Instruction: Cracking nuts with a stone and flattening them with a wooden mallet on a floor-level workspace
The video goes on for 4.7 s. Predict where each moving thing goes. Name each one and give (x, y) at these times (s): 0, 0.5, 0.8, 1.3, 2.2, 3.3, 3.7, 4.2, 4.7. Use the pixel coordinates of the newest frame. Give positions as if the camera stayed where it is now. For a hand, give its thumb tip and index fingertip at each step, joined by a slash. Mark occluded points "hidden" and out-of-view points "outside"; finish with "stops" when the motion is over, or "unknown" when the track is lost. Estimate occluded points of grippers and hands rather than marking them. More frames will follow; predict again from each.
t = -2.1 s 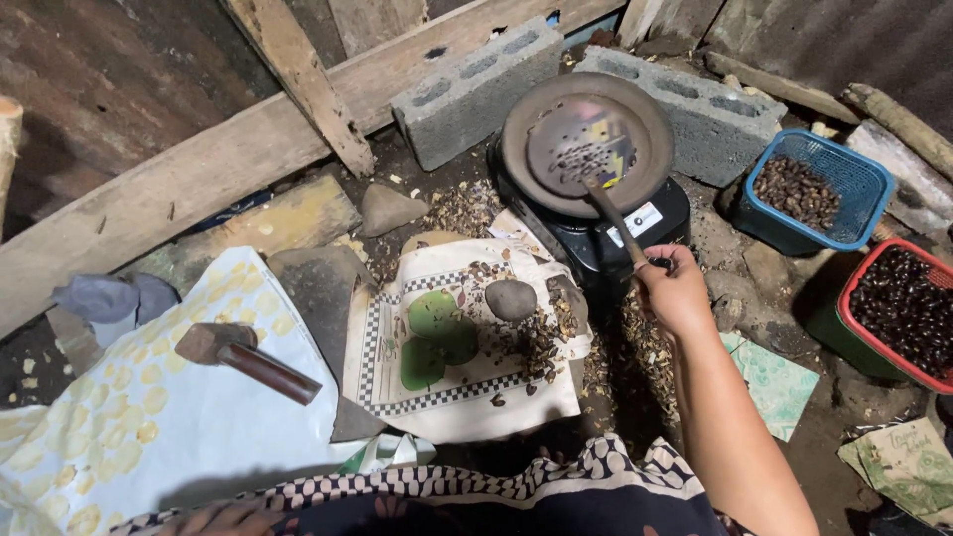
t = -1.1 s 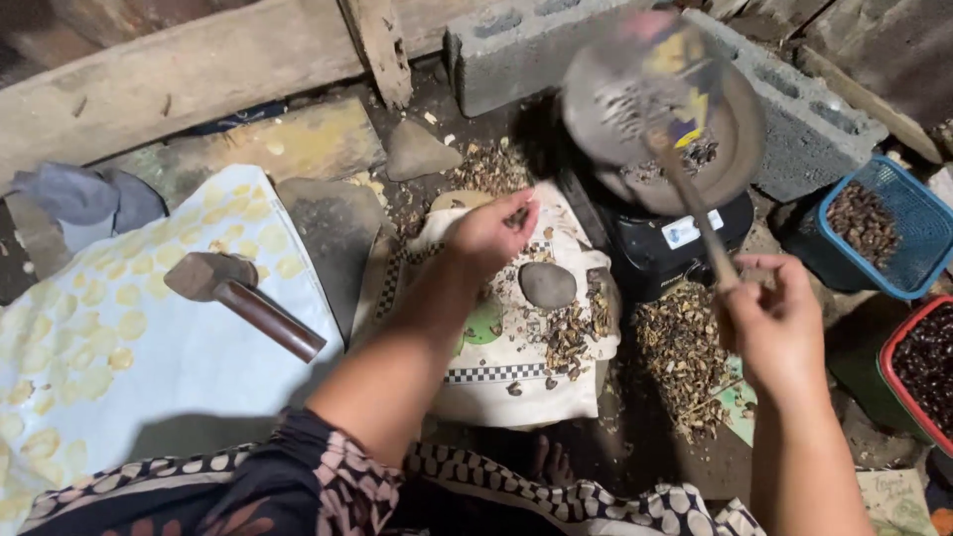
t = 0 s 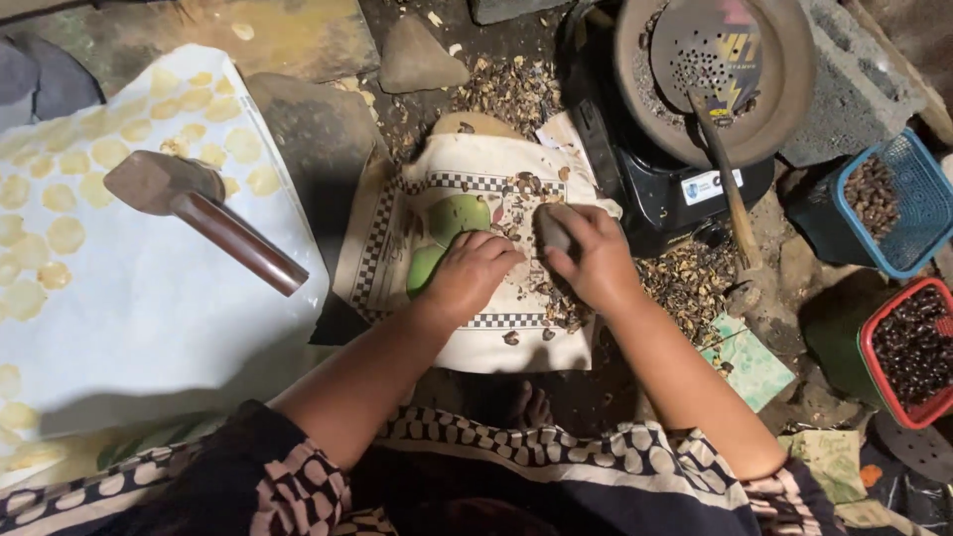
round grey stone: (555, 231) (550, 253) (555, 258) (517, 267) (537, 256) (494, 236) (546, 214) (510, 220) (506, 192)
handful of roasted nuts: (457, 247) (486, 250) (504, 252) hidden hidden hidden (494, 259) (493, 250) (497, 260)
left hand: (512, 265)/(522, 259) (517, 267)/(519, 250) (500, 257)/(504, 245) (499, 254)/(501, 244) (490, 253)/(488, 245) (471, 250)/(468, 226) (482, 265)/(465, 221) (487, 253)/(485, 228) (492, 244)/(485, 237)
right hand: (552, 252)/(554, 212) (541, 269)/(559, 232) (550, 265)/(564, 234) (518, 287)/(523, 252) (532, 269)/(544, 239) (490, 260)/(494, 222) (534, 224)/(547, 192) (512, 237)/(509, 201) (571, 247)/(568, 241)

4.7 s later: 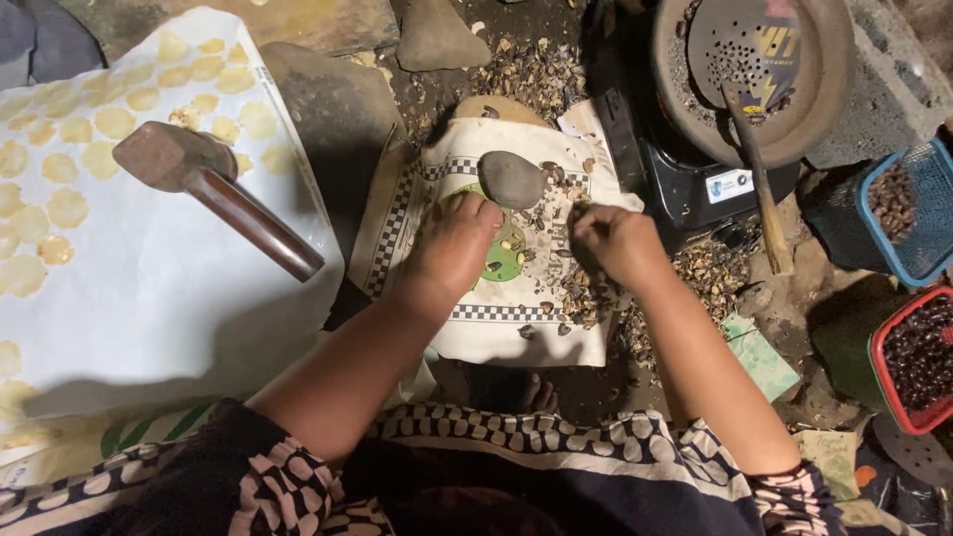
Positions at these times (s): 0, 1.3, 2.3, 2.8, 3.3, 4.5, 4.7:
mallet with dark brown handle: (210, 188) (210, 188) (237, 183) (99, 150) (157, 161) (140, 207) (102, 180)
left hand: (499, 231)/(492, 222) (481, 209)/(502, 217) (158, 223)/(141, 213) (191, 190)/(173, 190) (144, 224)/(124, 214) (119, 250)/(91, 241) (99, 254)/(82, 250)
right hand: (580, 239)/(576, 231) (518, 248)/(518, 242) (242, 204)/(283, 188) (156, 171)/(185, 166) (177, 174)/(226, 161) (159, 206)/(199, 176) (146, 193)/(187, 177)

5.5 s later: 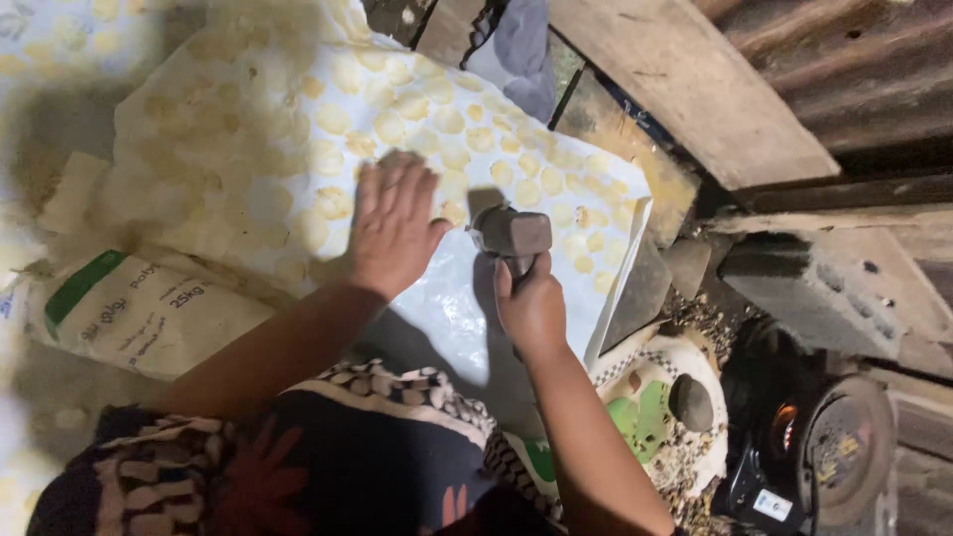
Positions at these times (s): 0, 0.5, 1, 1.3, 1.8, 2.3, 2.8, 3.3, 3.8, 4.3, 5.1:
perforated metal ladle with wooden handle: (815, 479) (815, 479) (815, 479) (815, 479) (815, 479) (804, 491) (872, 508) (823, 478) (810, 486) (824, 498) (814, 495)
mallet with dark brown handle: (517, 259) (515, 238) (515, 230) (520, 249) (571, 352) (625, 382) stops
left hand: (450, 223)/(435, 181) (454, 223)/(431, 164) (455, 223)/(433, 161) (457, 221)/(437, 160) (490, 203)/(474, 143) (516, 253)/(553, 187) (661, 516)/(642, 498) (632, 493)/(626, 477) (642, 499)/(631, 485) (650, 503)/(637, 487) (649, 494)/(643, 483)
right hand: (501, 266)/(530, 265) (500, 247)/(531, 249) (502, 233)/(530, 236) (501, 254)/(533, 248) (522, 343)/(550, 339) outside outside outside outside outside outside

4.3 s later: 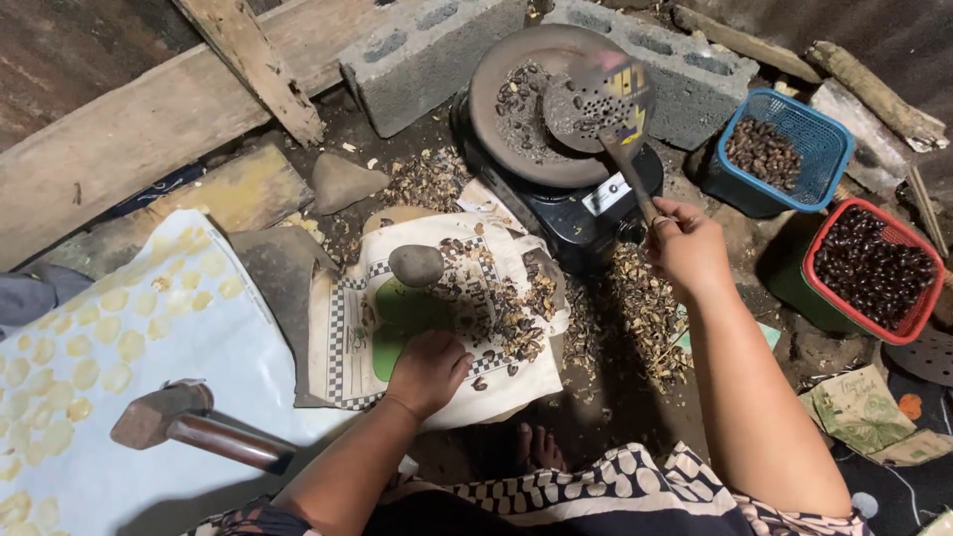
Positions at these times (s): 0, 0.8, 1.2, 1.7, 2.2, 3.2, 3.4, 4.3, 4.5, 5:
perforated metal ladle with wooden handle: (610, 140) (605, 149) (572, 150) (574, 137) (566, 142) (648, 105) (575, 149) (590, 144) stops
round grey stone: (415, 265) (415, 265) (415, 265) (415, 265) (415, 265) (415, 265) (415, 265) (415, 265) (415, 265) (443, 250)
handful of roasted nuts: hidden hidden (561, 121) (559, 108) (547, 113) (468, 316) (451, 326) (363, 317) (409, 323) (428, 318)
left hand: (472, 358)/(455, 361) (464, 354)/(455, 352) (471, 355)/(455, 356) (469, 351)/(454, 353) (487, 310)/(479, 306) (469, 301)/(475, 295) (457, 312)/(465, 313) (350, 282)/(369, 291) (418, 313)/(422, 310) (470, 328)/(472, 323)
right hand: (662, 220)/(656, 205) (663, 231)/(661, 220) (641, 222)/(640, 213) (635, 218)/(635, 207) (636, 221)/(630, 207) (685, 195)/(683, 170) (623, 213)/(619, 198) (427, 344)/(416, 325) (519, 294)/(521, 289) (440, 269)/(440, 234)

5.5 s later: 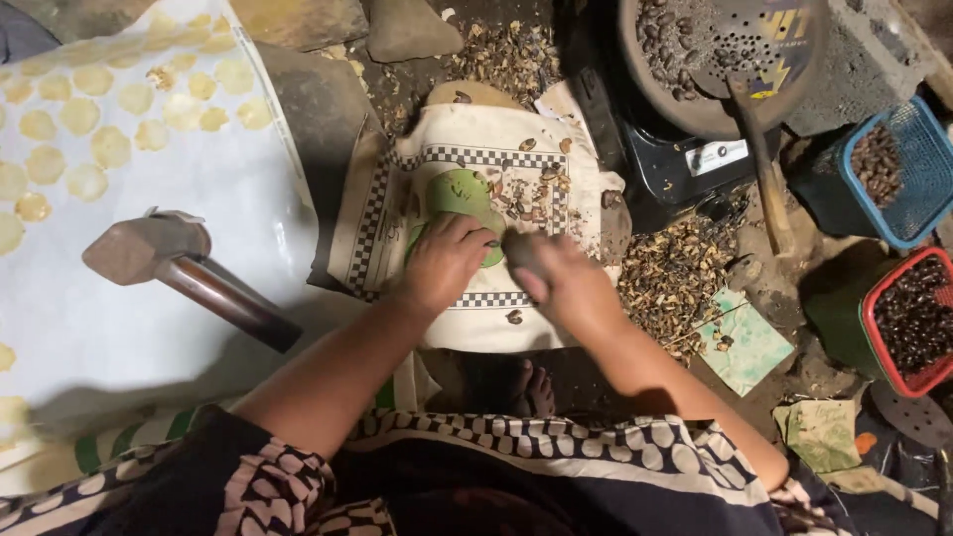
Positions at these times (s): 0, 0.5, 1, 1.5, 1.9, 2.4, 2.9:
round grey stone: (526, 253) (536, 262) (536, 238) (500, 244) (512, 248) (513, 212) (476, 223)
handful of roasted nuts: (490, 244) (503, 243) (478, 242) (474, 235) (472, 229) (469, 223) hidden
left hand: (492, 249)/(493, 235) (501, 252)/(500, 236) (479, 243)/(481, 235) (473, 243)/(479, 232) (478, 236)/(474, 234) (467, 228)/(470, 220) (455, 222)/(460, 197)
right hand: (524, 270)/(534, 232) (530, 271)/(544, 241) (530, 246)/(547, 214) (500, 261)/(506, 222) (506, 258)/(529, 234) (502, 232)/(518, 199) (472, 239)/(485, 208)

